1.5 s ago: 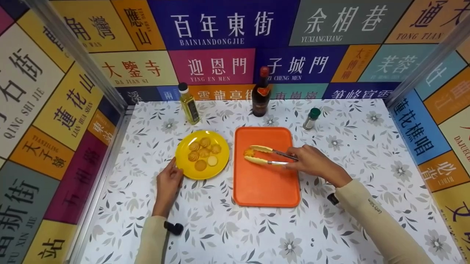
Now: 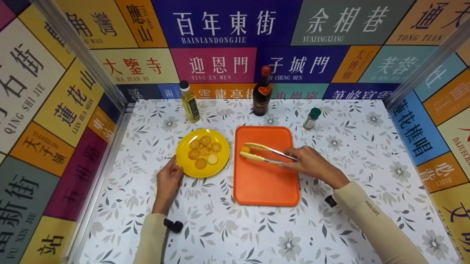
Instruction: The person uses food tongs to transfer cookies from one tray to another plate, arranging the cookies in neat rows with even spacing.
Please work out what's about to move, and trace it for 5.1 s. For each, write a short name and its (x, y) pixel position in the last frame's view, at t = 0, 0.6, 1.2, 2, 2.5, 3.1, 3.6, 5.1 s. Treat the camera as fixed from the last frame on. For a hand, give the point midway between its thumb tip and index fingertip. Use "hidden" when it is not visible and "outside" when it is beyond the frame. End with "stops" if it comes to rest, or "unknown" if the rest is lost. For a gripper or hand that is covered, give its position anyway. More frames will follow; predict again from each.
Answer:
metal tongs with yellow tips: (271, 155) (265, 154) (257, 152) (243, 154) (237, 156) (230, 159) (225, 161) (216, 163)
small golden cookie: (245, 150) (238, 148) (230, 147) (216, 149) (210, 152) (203, 155) (197, 157) (189, 161)
right hand: (285, 159) (280, 157) (271, 155) (258, 156) (252, 159) (245, 162) (239, 162) (230, 165)

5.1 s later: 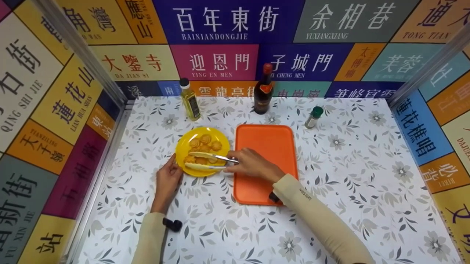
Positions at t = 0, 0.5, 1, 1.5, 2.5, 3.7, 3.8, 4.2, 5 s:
metal tongs with yellow tips: (217, 162) (215, 162) (212, 156) (209, 153) (211, 151) (246, 145) (249, 145) (258, 145) (282, 145)
small golden cookie: (189, 160) (188, 160) (186, 151) stops
right hand: (230, 164) (229, 164) (225, 157) (222, 155) (224, 153) (260, 151) (262, 150) (271, 150) (295, 153)

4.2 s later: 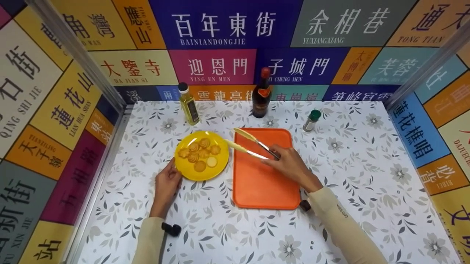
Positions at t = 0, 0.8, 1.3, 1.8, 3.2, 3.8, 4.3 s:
metal tongs with yellow tips: (257, 148) (280, 149) (292, 150) (305, 151) (326, 156) (330, 155) (332, 155)
right hand: (270, 154) (293, 156) (304, 158) (317, 161) (337, 163) stops

